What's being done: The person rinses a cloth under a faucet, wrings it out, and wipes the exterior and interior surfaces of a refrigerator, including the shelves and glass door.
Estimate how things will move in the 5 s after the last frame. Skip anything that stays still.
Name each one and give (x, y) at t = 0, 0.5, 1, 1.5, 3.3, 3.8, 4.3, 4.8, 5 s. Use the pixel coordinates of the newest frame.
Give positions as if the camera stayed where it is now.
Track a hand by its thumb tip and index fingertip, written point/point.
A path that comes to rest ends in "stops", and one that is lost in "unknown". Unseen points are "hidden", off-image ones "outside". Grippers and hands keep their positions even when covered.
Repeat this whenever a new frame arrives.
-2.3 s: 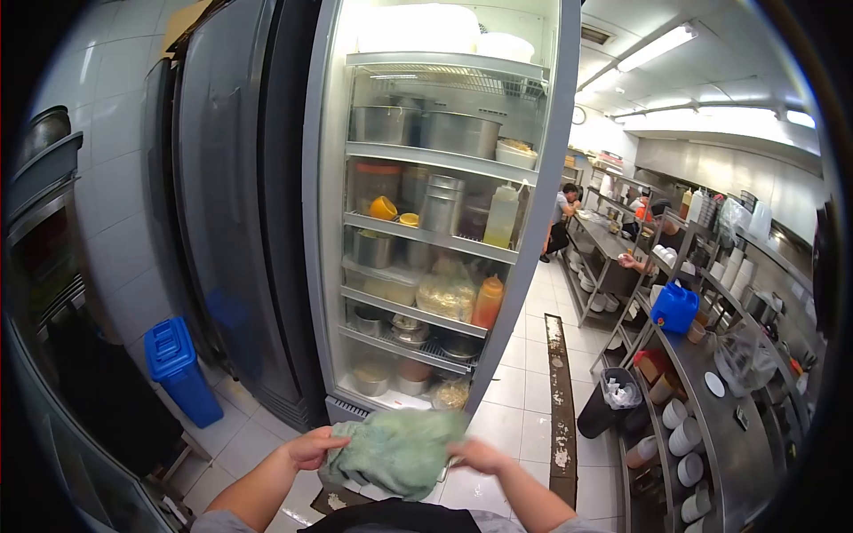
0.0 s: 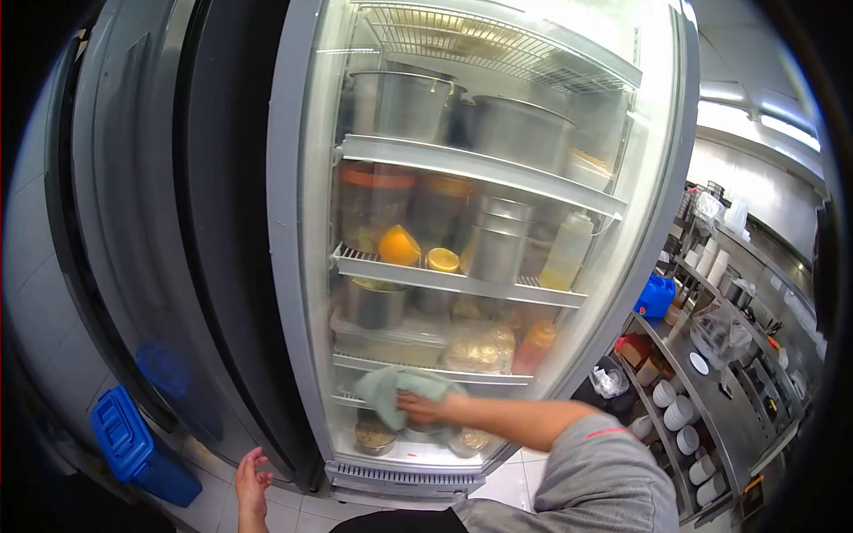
green cleaning cloth: (397, 394) (364, 75) (302, 146) (300, 249) (584, 85) (450, 405) (350, 157) (294, 208) (247, 181)
left hand: (246, 456)/(257, 450) (191, 460)/(202, 457) (166, 465)/(176, 460) (164, 460)/(175, 456) (192, 462)/(200, 452) (206, 469)/(217, 461) (203, 419)/(211, 412) (142, 407)/(150, 402) (150, 392)/(157, 386)
right hand: (411, 398)/(405, 390) (369, 86)/(386, 66) (284, 88)/(299, 56) (280, 259)/(280, 228) (577, 59)/(583, 55) (444, 419)/(434, 397) (324, 188)/(345, 169) (286, 212)/(306, 174) (246, 179)/(266, 142)

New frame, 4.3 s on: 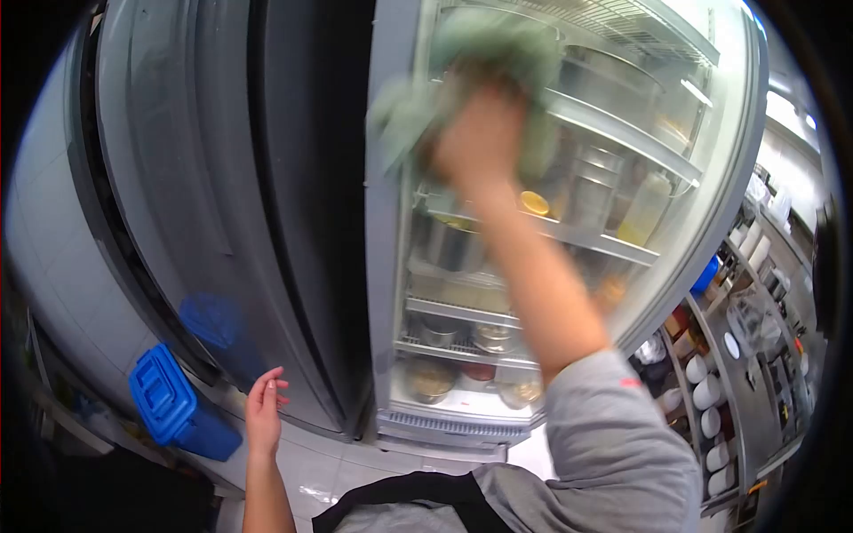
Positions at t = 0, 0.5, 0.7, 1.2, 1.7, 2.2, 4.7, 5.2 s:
green cleaning cloth: (469, 87) (401, 137) (344, 105) (355, 148) (461, 108) (440, 99) hidden hidden
left hand: (272, 378)/(280, 369) (194, 370)/(202, 363) (203, 352)/(210, 345) (195, 371)/(204, 366) (201, 383)/(209, 378) (223, 380)/(232, 375) unknown
right hand: (440, 117)/(460, 99) (392, 141)/(414, 101) (343, 102)/(372, 62) (331, 133)/(351, 124) (446, 74)/(474, 56) (416, 111)/(442, 72) unknown

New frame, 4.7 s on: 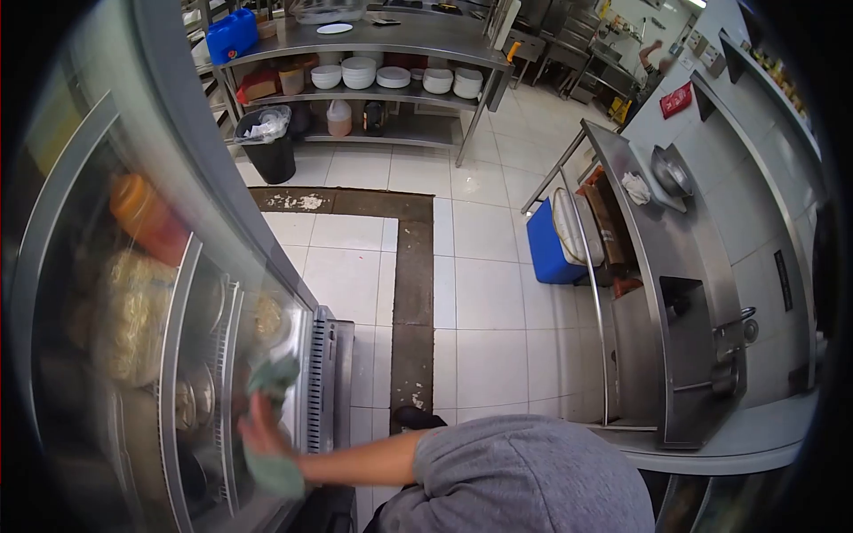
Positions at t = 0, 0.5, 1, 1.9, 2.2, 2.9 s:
green cleaning cloth: hidden hidden (327, 516) (522, 524) outside outside

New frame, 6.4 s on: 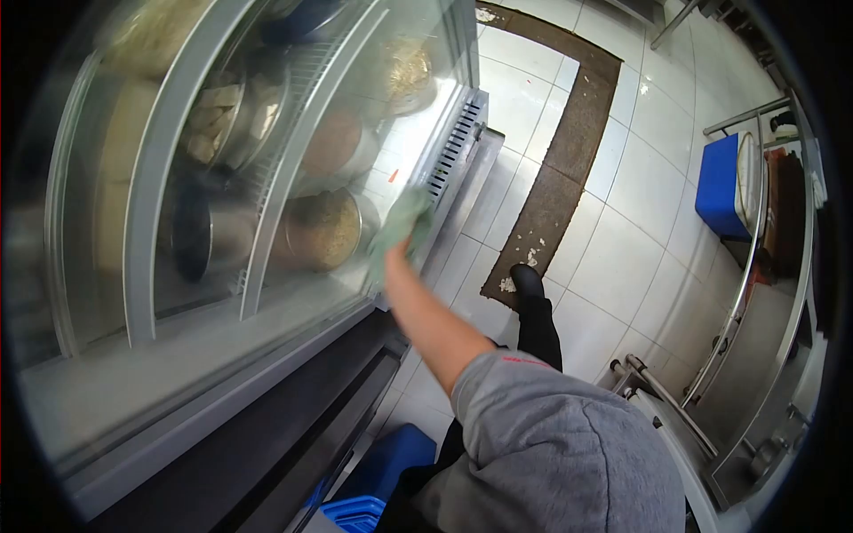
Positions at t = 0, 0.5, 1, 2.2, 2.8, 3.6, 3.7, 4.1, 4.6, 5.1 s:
green cleaning cloth: hidden hidden (462, 114) (492, 75) outside (429, 210) (417, 240) (411, 272) (402, 298) (345, 334)

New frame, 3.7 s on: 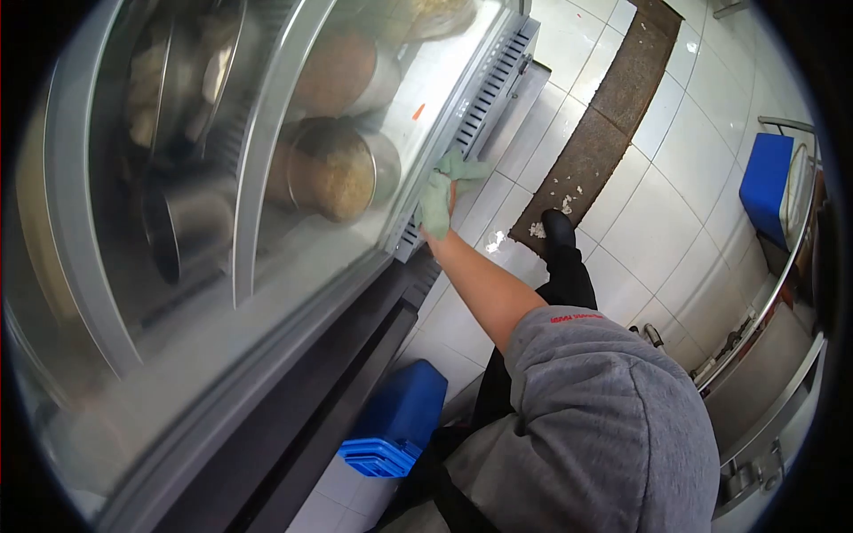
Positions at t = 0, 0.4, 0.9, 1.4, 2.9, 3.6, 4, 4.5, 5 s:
green cleaning cloth: (444, 189) (435, 224) (423, 251) (356, 301) (235, 401) (336, 329) (219, 518) hidden hidden
left hand: (253, 527)/outside outside outside outside outside outside outside outside outside
right hand: (451, 167)/(434, 161) (436, 201)/(425, 195) (413, 249)/(417, 231) (364, 272)/(366, 255) (250, 424)/(241, 424) (340, 310)/(335, 292) (209, 490)/(183, 477) unknown

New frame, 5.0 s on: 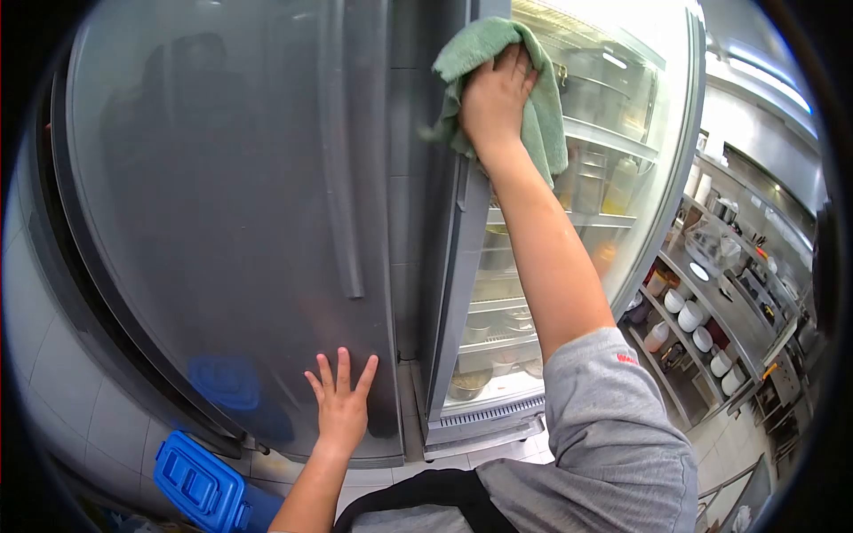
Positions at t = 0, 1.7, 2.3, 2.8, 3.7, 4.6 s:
green cleaning cloth: (504, 87) (480, 265) (589, 510) (611, 504) (660, 477) (503, 524)
glass refrigerator door: (566, 207) (566, 207) (596, 216) (654, 246) (710, 374) (680, 416)
left hand: (356, 387)/(369, 356) (361, 519)/(365, 512) (483, 150)/(468, 153) (587, 228)/(568, 233) (386, 530)/(388, 527) (565, 514)/(568, 521)
right hand: (473, 71)/(489, 39) (486, 243)/(511, 187) (601, 509)/(597, 506) (629, 497)/(620, 492) (689, 465)/(684, 457) (604, 529)/(607, 513)

